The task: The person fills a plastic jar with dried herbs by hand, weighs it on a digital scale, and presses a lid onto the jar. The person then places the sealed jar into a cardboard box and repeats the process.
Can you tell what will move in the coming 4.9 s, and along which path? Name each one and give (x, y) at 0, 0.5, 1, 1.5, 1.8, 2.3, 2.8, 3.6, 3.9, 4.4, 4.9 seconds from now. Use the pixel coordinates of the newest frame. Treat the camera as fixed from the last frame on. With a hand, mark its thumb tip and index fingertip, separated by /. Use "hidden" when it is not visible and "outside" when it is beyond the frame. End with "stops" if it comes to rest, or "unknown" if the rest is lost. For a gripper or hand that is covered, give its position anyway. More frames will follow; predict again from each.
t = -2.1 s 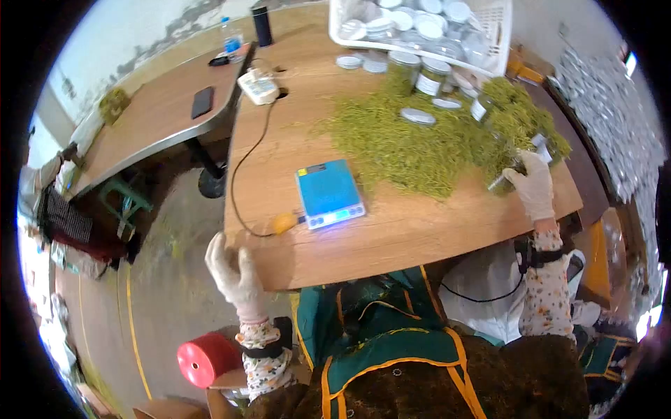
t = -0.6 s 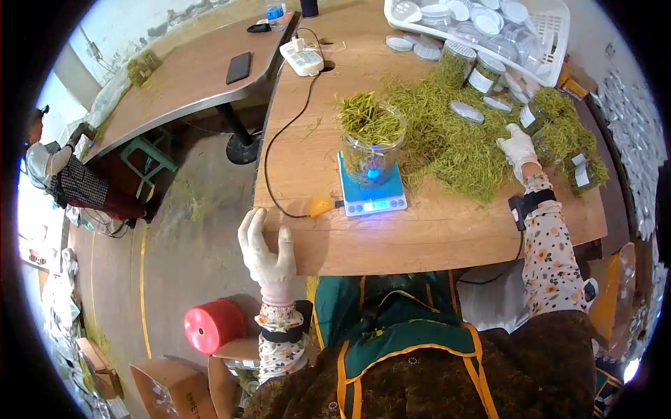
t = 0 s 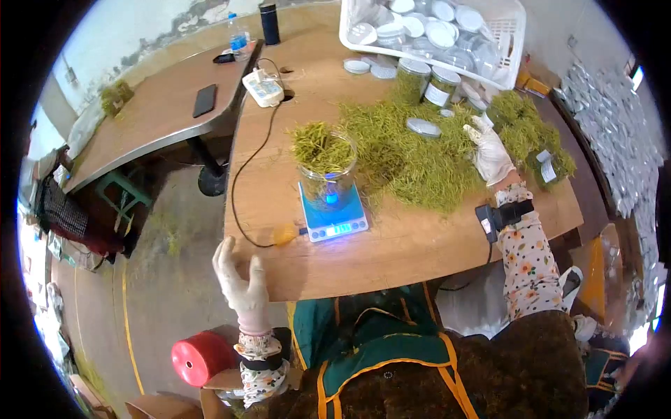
clear plastic jar of herbs: (326, 173) (325, 157) (322, 163) (325, 179) stops
handful of dried green herbs: (464, 141) (320, 115) (306, 140) (310, 158) hidden hidden hidden hidden hidden hidden hidden
pinch of dried green herbs: hidden hidden hidden hidden hidden hidden hidden (473, 132) (465, 134) (328, 127) (305, 154)
left hand: (249, 257)/(229, 236) (352, 174)/(278, 133) (353, 168)/(287, 115) (343, 174)/(294, 116) (332, 163)/(284, 113) (269, 230)/(244, 206) (269, 244)/(254, 224) (258, 245)/(228, 223) (293, 238)/(254, 206) (327, 185)/(272, 151) (327, 176)/(289, 137)
right hand: (468, 122)/(465, 114) (323, 119)/(322, 97) (318, 152)/(317, 146) (328, 151)/(318, 144) (400, 85)/(377, 65) (474, 170)/(466, 149) (462, 146)/(453, 123) (469, 134)/(467, 125) (463, 129)/(461, 123) (338, 125)/(324, 116) (317, 149)/(315, 144)

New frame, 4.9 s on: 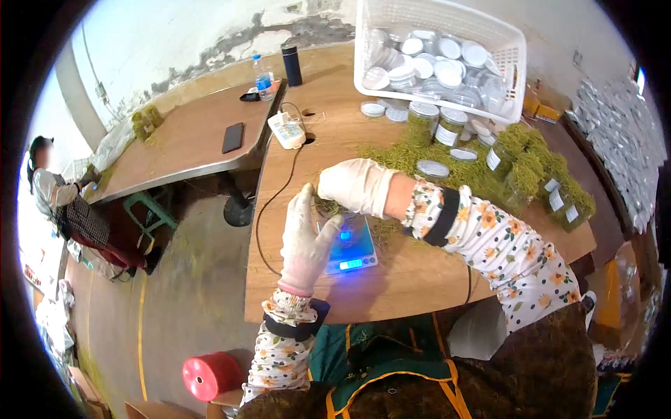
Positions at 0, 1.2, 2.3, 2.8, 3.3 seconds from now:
clear plastic jar of herbs: (335, 215) (340, 217) (336, 211) (324, 223) (341, 208)
round silver jar lid: (433, 168) (415, 150) (328, 199) (321, 211) (349, 182)
left hand: (338, 217)/(308, 183) (310, 260)/(269, 228) (352, 209)/(325, 182) (307, 223)/(298, 211) (294, 198)/(332, 182)
right hand: (331, 193)/(330, 189) (400, 139)/(398, 141) (325, 211)/(300, 175) (326, 226)/(299, 191) (343, 227)/(313, 143)

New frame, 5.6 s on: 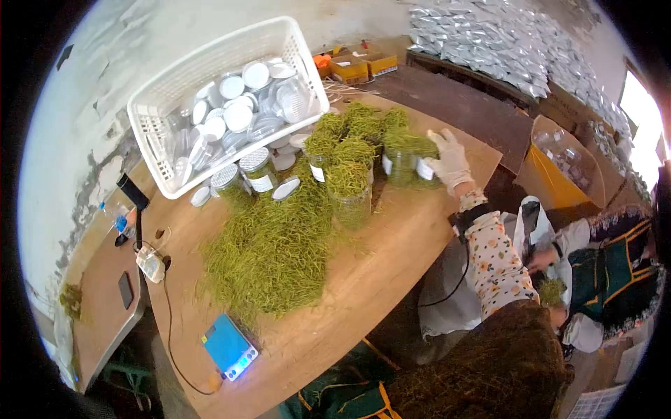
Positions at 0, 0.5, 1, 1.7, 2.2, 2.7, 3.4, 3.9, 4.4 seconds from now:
labelled plastic jar of herbs: hidden hidden (408, 183) (226, 288) (191, 350) (187, 345) (187, 345) (187, 345) (182, 314)
handful of dried green herbs: hidden hidden hidden hidden hidden hidden (294, 185) (231, 219) (168, 303)

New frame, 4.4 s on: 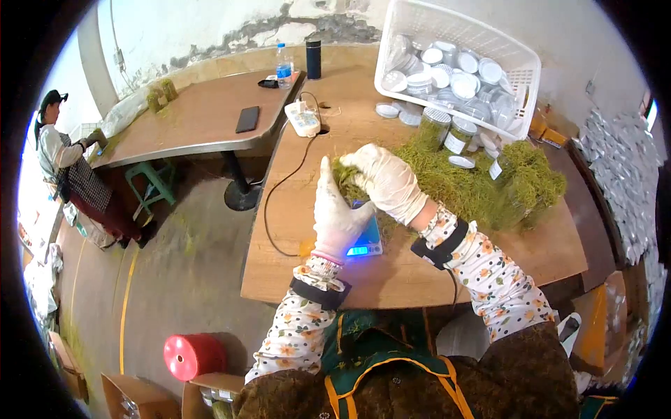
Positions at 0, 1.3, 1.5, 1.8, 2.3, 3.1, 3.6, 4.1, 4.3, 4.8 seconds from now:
labelled plastic jar of herbs: (351, 192) (351, 203) stops
pinch of dried green herbs: hidden hidden hidden (476, 202) (421, 156) (328, 186) hidden hidden hidden hidden
pinch of dried green herbs: hidden hidden hidden hidden hidden hidden hidden (470, 181) (478, 177) (416, 149)
left hand: (377, 198)/(322, 156) (342, 229)/(299, 176) (337, 234)/(292, 183) (321, 237)/(277, 193) (348, 226)/(307, 179) (357, 207)/(322, 161) (342, 210)/(307, 162) (304, 237)/(269, 200) (305, 238)/(271, 203) (337, 233)/(302, 196)
right hand: (355, 175)/(347, 156) (476, 223)/(486, 188) (471, 212)/(485, 188) (474, 201)/(475, 188) (422, 160)/(416, 148) (339, 186)/(341, 182) (467, 167)/(460, 157) (473, 183)/(471, 177) (476, 178)/(477, 177) (420, 153)/(419, 144)

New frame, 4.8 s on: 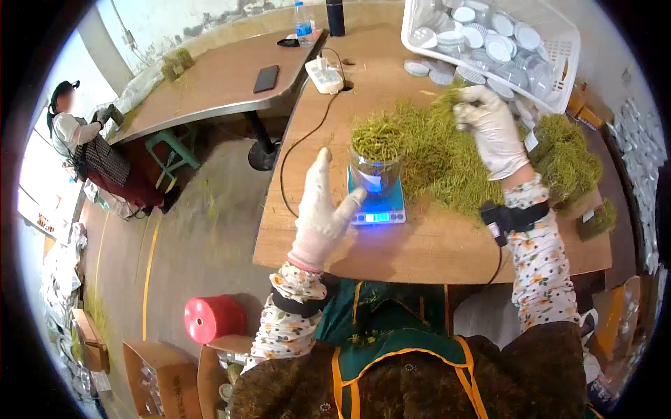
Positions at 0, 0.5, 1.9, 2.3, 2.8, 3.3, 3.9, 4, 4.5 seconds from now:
round silver jar lid: (496, 128) (496, 128) (496, 128) (495, 128) (456, 182) (458, 180) (372, 111) (373, 112) (380, 140)
pinch of dried green herbs: (451, 102) (372, 124) hidden hidden hidden hidden hidden hidden hidden
right hand: (456, 106)/(455, 96) (392, 128)/(382, 115) (355, 163)/(338, 101) (501, 126)/(499, 119) (475, 180)/(455, 162) (453, 217)/(439, 145) (370, 92)/(349, 109) (368, 109)/(346, 105) (366, 175)/(343, 120)

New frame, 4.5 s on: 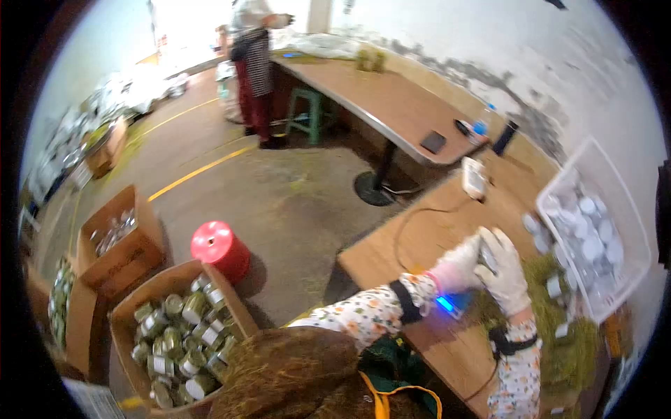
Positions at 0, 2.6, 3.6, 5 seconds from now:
labelled plastic jar of herbs: hidden (556, 415) (485, 279) (477, 272)
left hand: (485, 277)/(482, 235) (284, 245)/(281, 218) (420, 277)/(430, 251) (417, 280)/(428, 258)
right hand: (471, 271)/(486, 229) (563, 407)/(582, 403) (487, 283)/(509, 252) (456, 352)/(474, 336)

